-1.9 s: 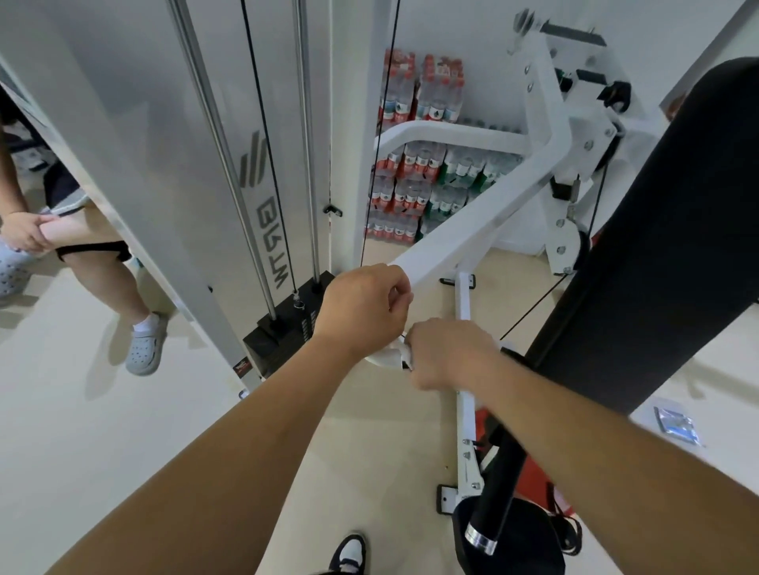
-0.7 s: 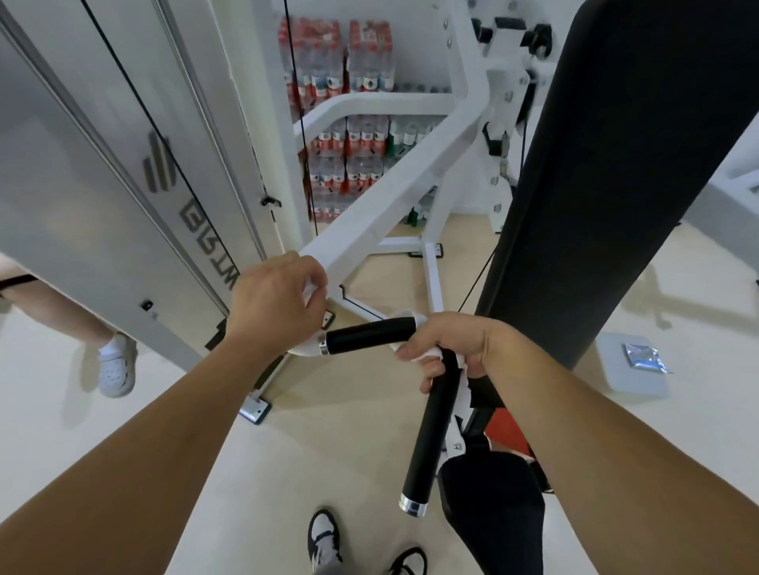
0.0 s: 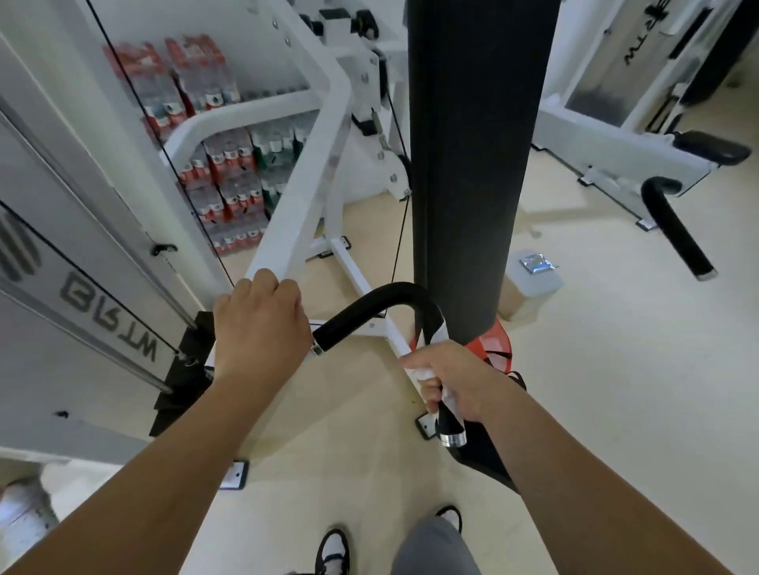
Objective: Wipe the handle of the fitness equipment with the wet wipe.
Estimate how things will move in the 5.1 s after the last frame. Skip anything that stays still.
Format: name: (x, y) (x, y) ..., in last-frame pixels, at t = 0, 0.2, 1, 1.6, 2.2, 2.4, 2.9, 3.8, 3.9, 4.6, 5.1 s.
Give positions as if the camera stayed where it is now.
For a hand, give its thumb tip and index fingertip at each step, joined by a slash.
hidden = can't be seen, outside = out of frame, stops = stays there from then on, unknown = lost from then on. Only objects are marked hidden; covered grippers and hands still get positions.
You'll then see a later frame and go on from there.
white wet wipe: (434, 368) (440, 349) (424, 290) (443, 343) (449, 444) (446, 378) (429, 301) (378, 285) (388, 287) (460, 306) (416, 280)
left hand: (289, 306)/(283, 312) (288, 306)/(281, 314) (292, 307)/(289, 313) (292, 308)/(290, 315) (291, 309)/(290, 314) (290, 308)/(288, 316) (288, 310)/(288, 317) (290, 310)/(293, 316) (293, 309)/(295, 316) (284, 302)/(288, 295) (293, 307)/(296, 299)
right hand: (404, 366)/(423, 370) (413, 360)/(421, 370) (399, 316)/(404, 313) (425, 366)/(429, 362) (414, 408)/(426, 412) (429, 389)/(434, 387) (396, 324)/(406, 322) (376, 293)/(388, 294) (363, 282)/(378, 299) (374, 268)/(386, 295) (466, 376)/(439, 418)

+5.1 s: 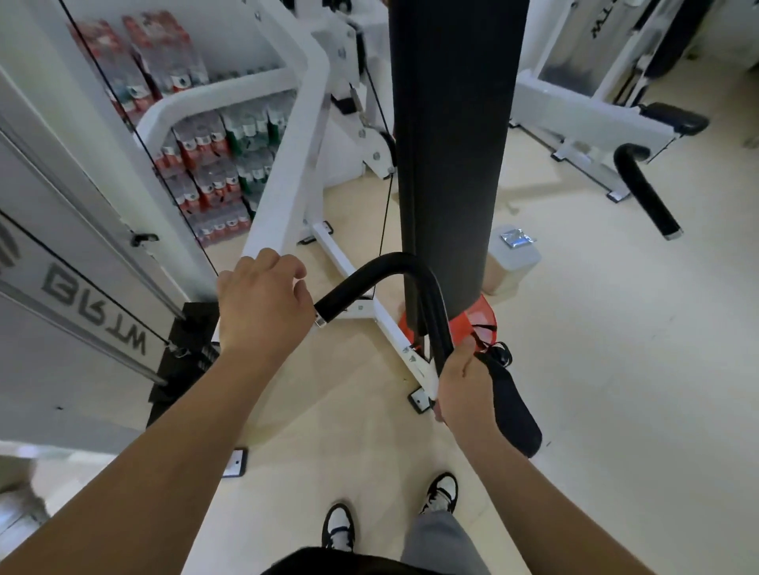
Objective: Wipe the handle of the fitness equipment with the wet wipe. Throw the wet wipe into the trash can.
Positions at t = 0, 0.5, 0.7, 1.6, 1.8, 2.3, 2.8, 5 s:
white wet wipe: (413, 249) (366, 223) (375, 299) (444, 398) (509, 475) (671, 504) (664, 433) (503, 417)
left hand: (294, 282)/(296, 275) (294, 283)/(296, 278) (288, 279)/(294, 274) (344, 320)/(347, 315) (434, 378)/(441, 376) (722, 499)/(681, 480) (685, 393)/(676, 406) unknown
right hand: (464, 338)/(440, 379) (373, 242)/(370, 237) (309, 334)/(309, 323) (446, 446)/(443, 439) (517, 427)/(494, 439) (682, 476)/(647, 460) (684, 425)/(672, 419) (509, 415)/(506, 416)

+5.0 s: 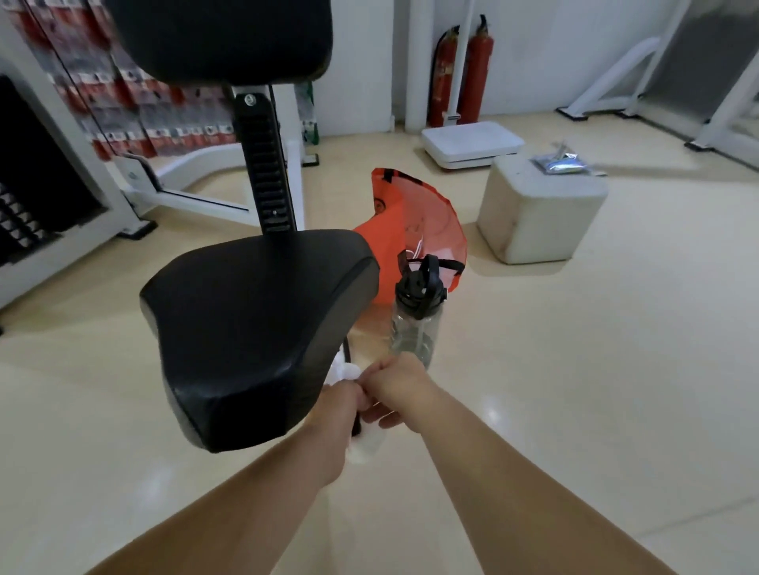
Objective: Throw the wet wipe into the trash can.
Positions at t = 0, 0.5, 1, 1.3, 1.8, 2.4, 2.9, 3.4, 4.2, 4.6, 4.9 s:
white wet wipe: (350, 391) (376, 422) (362, 392) (361, 396) (361, 409) (359, 413) (339, 434) (360, 465) (399, 522) outside hidden
right hand: (371, 393)/(362, 393) (379, 351)/(384, 365) (387, 359)/(372, 384) (389, 362)/(374, 382) (407, 362)/(389, 387) (392, 364)/(376, 390) (412, 370)/(396, 392) (403, 363)/(390, 388) (420, 358)/(399, 389) outside unknown

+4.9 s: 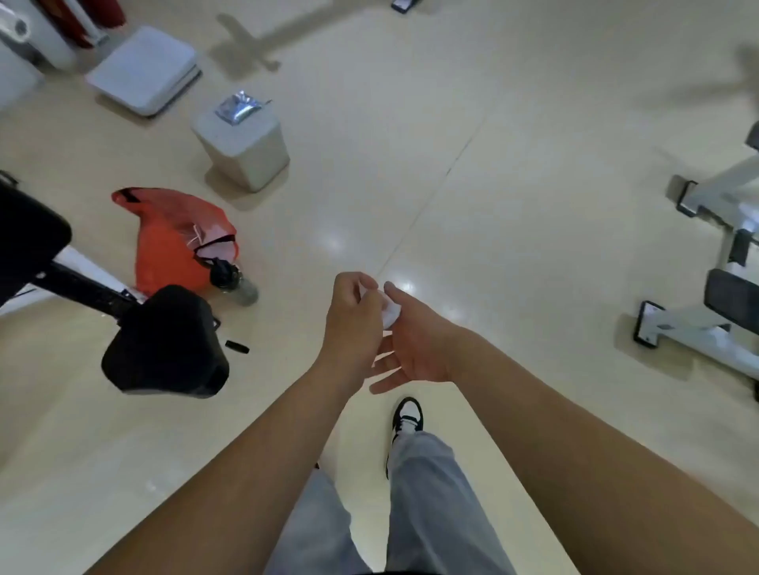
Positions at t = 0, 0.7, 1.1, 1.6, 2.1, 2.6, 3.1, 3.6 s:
white wet wipe: (387, 309) outside outside outside outside outside outside outside
left hand: (377, 301)/(377, 284) outside outside outside outside outside outside outside
right hand: (383, 286)/(352, 333) outside outside outside outside outside outside outside

